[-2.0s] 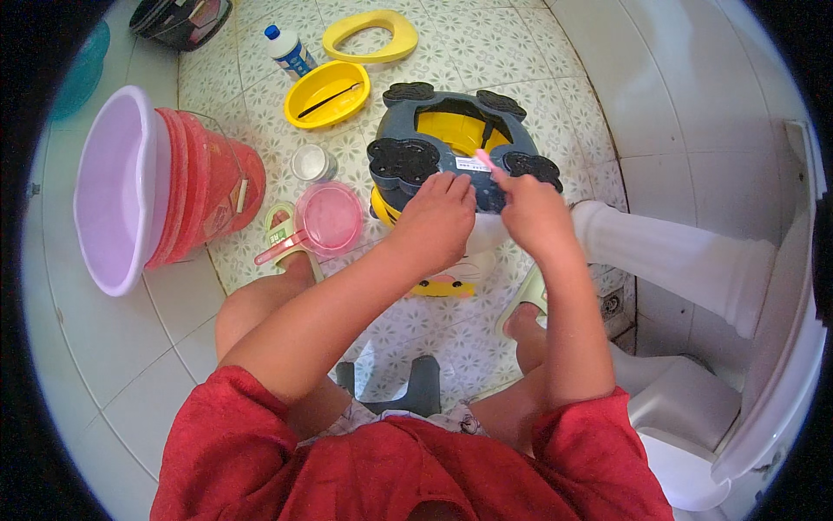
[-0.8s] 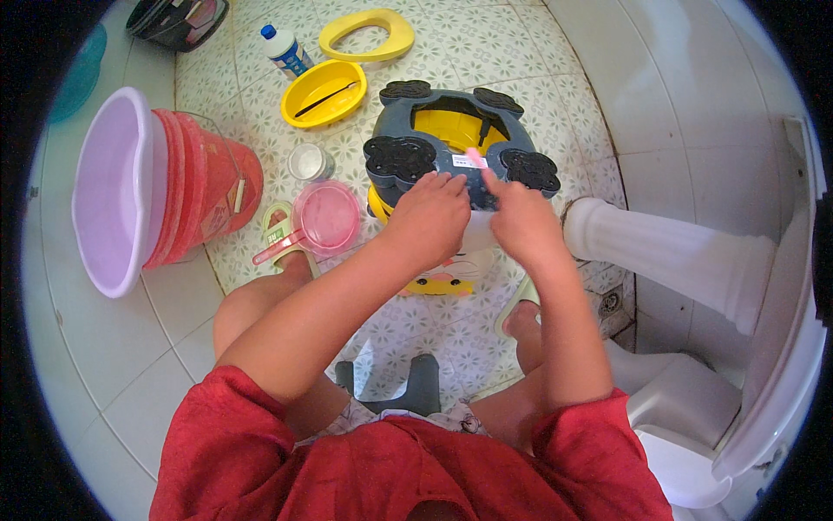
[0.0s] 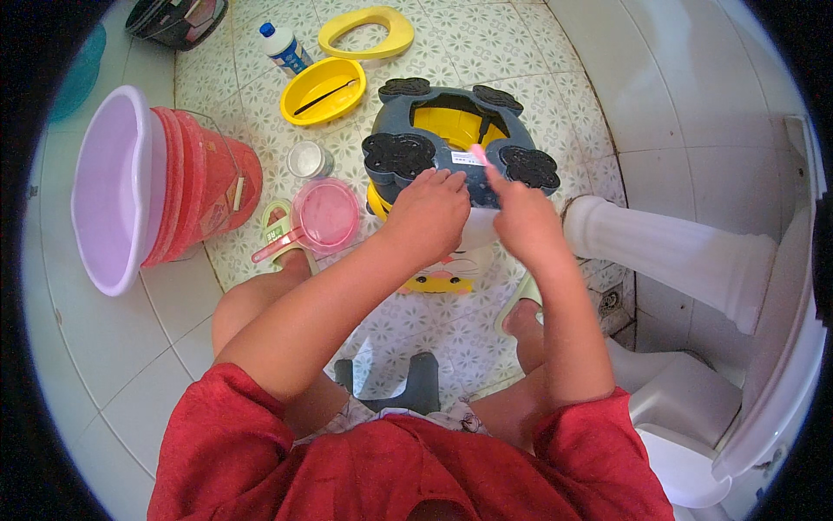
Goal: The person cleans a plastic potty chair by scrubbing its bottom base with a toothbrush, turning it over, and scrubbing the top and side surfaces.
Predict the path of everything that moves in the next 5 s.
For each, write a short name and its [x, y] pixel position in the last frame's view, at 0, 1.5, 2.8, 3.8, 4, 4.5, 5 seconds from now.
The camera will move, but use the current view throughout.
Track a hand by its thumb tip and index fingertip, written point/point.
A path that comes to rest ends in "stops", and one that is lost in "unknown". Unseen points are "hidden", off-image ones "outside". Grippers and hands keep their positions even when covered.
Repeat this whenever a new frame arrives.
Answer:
pink toothbrush: [483, 159] [498, 166] [478, 174] [497, 170] [462, 173] [462, 171] [495, 166]
left hand: [450, 211]/[460, 187] [448, 212]/[457, 188] [446, 210]/[449, 198] stops
right hand: [506, 206]/[492, 169] [501, 212]/[507, 171] [480, 234]/[490, 185] [493, 224]/[504, 179] [469, 233]/[476, 184] [482, 227]/[480, 179] [500, 215]/[496, 173]

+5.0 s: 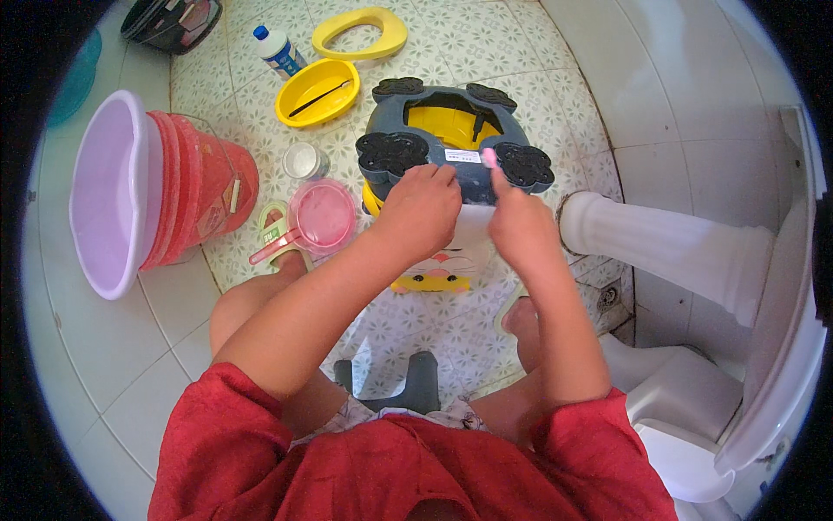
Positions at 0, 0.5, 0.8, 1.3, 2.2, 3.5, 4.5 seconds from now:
pink toothbrush: [492, 163] [496, 159] [495, 156] [444, 166] [439, 175] [436, 189] [439, 157]
left hand: [441, 210]/[447, 190] [439, 213]/[447, 192] [436, 224]/[445, 191] [433, 238]/[443, 197] [419, 244]/[433, 200] [412, 251]/[417, 201] [420, 243]/[424, 204]
right hand: [497, 212]/[493, 171] [496, 207]/[494, 160] [502, 193]/[495, 156] [463, 219]/[458, 169] [447, 240]/[449, 182] [440, 249]/[442, 192] [455, 200]/[453, 162]

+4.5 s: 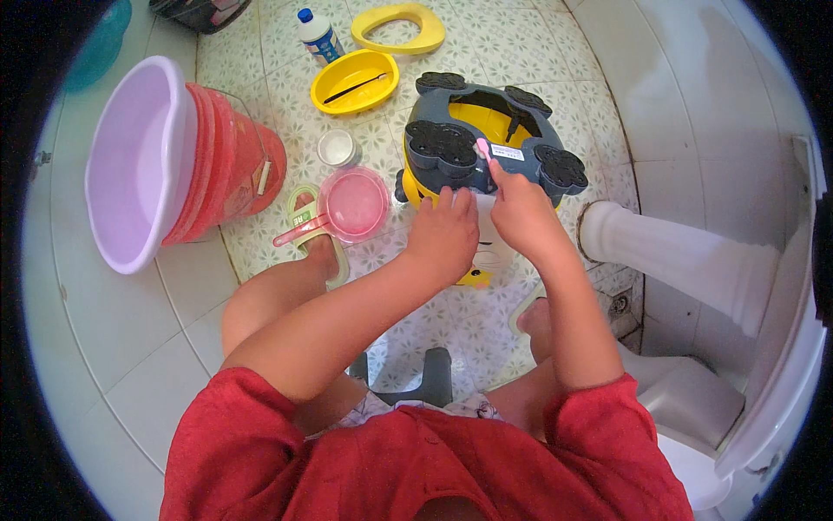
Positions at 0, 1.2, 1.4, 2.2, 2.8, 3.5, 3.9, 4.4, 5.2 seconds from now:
pink toothbrush: [487, 155] [483, 156] [489, 143] [486, 144] [483, 160] [498, 146] [486, 148] [485, 163] [484, 178]
left hand: [460, 236]/[467, 199] [466, 234]/[468, 200] [474, 243]/[471, 202] [472, 239]/[470, 206] [466, 241]/[466, 208] [472, 246]/[473, 202] [465, 245]/[469, 203] [455, 250]/[460, 206] [453, 254]/[457, 200]
right hand: [500, 197]/[498, 161] [498, 190]/[495, 162] [500, 184]/[496, 157] [483, 191]/[496, 161] [485, 201]/[497, 168] [489, 185]/[507, 157] [481, 196]/[498, 158] [483, 225]/[492, 169] [467, 240]/[492, 184]

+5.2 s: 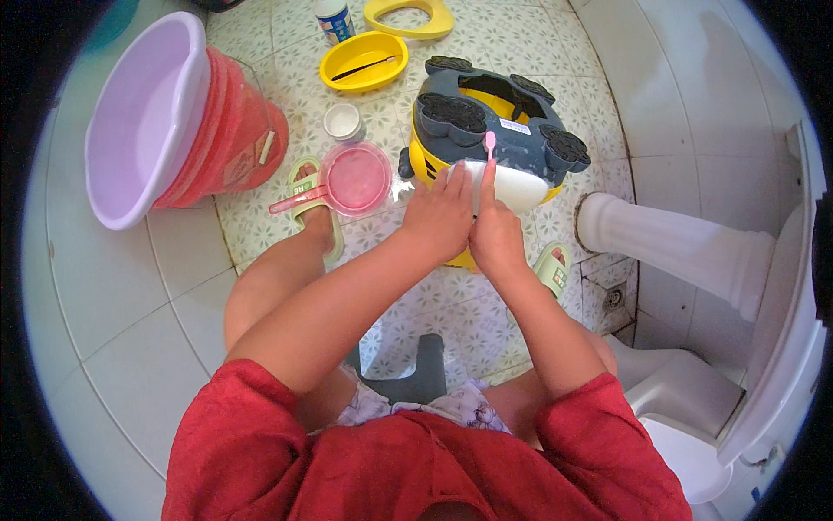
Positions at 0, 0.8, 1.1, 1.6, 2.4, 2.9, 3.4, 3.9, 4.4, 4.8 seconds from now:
pink toothbrush: [491, 151] [493, 143] [487, 149] [503, 145] [482, 161] [503, 145] [489, 155] [491, 151] [483, 163] [467, 181]
left hand: [458, 224]/[464, 170] [473, 193]/[473, 153] [472, 190]/[476, 150] [458, 177]/[467, 150] [458, 175]/[476, 145] [452, 175]/[471, 131] [451, 176]/[468, 128] [453, 177]/[472, 127] [449, 174]/[471, 127] [441, 152]/[461, 131]
right hand: [472, 211]/[499, 157] [475, 209]/[499, 153] [471, 220]/[493, 163] [490, 224]/[508, 154] [486, 226]/[502, 159] [492, 216]/[508, 152] [485, 226]/[500, 158] [485, 228]/[498, 160] [486, 229]/[496, 164] [487, 226]/[477, 177]

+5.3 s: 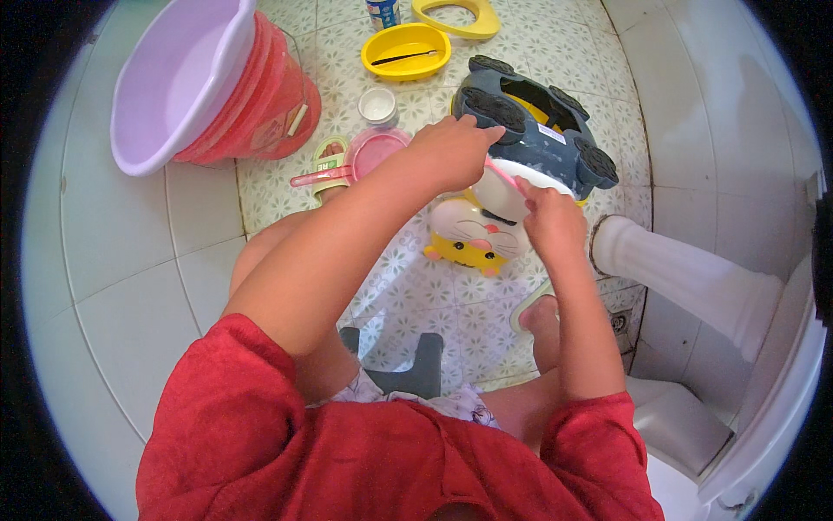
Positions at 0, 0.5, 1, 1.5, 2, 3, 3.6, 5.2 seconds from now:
pink toothbrush: [502, 175] [501, 166] [500, 172] [502, 171] [516, 168] [502, 160] [513, 161] [563, 173]
left hand: [465, 157]/[495, 128] [461, 150]/[485, 125] [462, 158]/[481, 116] [467, 157]/[497, 113] [463, 167]/[474, 136] [492, 234]/[496, 171] [481, 194]/[478, 182] [512, 157]/[510, 174]
right hand: [533, 213]/[520, 181] [524, 207]/[517, 175] [524, 205]/[511, 173] [524, 203]/[508, 170] [553, 200]/[535, 170] [537, 197]/[523, 166] [545, 196]/[532, 167] [576, 196]/[573, 187]

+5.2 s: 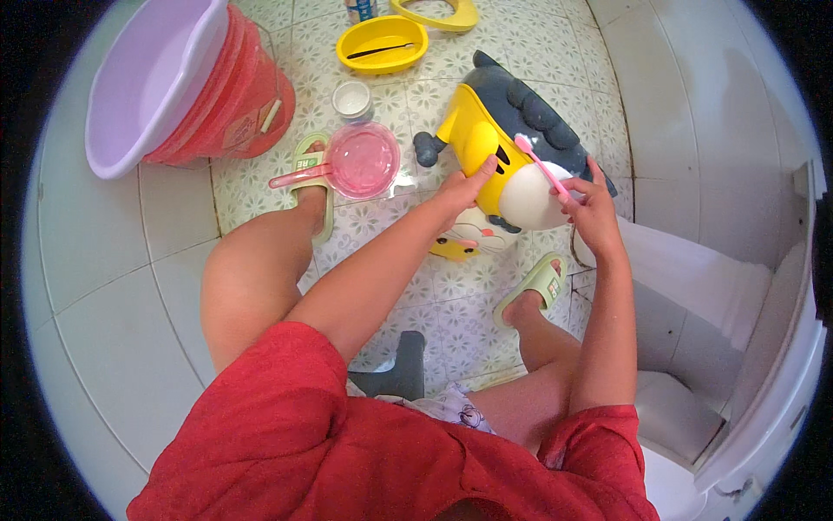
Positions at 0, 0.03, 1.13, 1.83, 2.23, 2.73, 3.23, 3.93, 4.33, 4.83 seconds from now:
pink toothbrush: [544, 169] [545, 169] [583, 152] [565, 153] [568, 186] [554, 213] [562, 178] [556, 170] [544, 182] [552, 181]
yellow and gray tiger potty chair: [512, 159] [513, 160] [525, 181] [514, 174] [516, 191] [516, 184] [521, 179] [522, 180] [518, 177] [509, 185]
left hand: [491, 153]/[488, 170] [494, 153]/[490, 170] [530, 124]/[490, 128] [518, 157]/[503, 98] [520, 221]/[520, 146] [517, 207]/[528, 146] [519, 206]/[536, 151] stops
right hand: [558, 192]/[555, 184] [560, 193]/[557, 185] [583, 182]/[578, 183] [565, 179]/[565, 182] [562, 212]/[558, 219] [549, 253]/[561, 220] [542, 234]/[569, 183] [536, 227]/[563, 178] [524, 244]/[548, 193] [542, 237]/[555, 189]

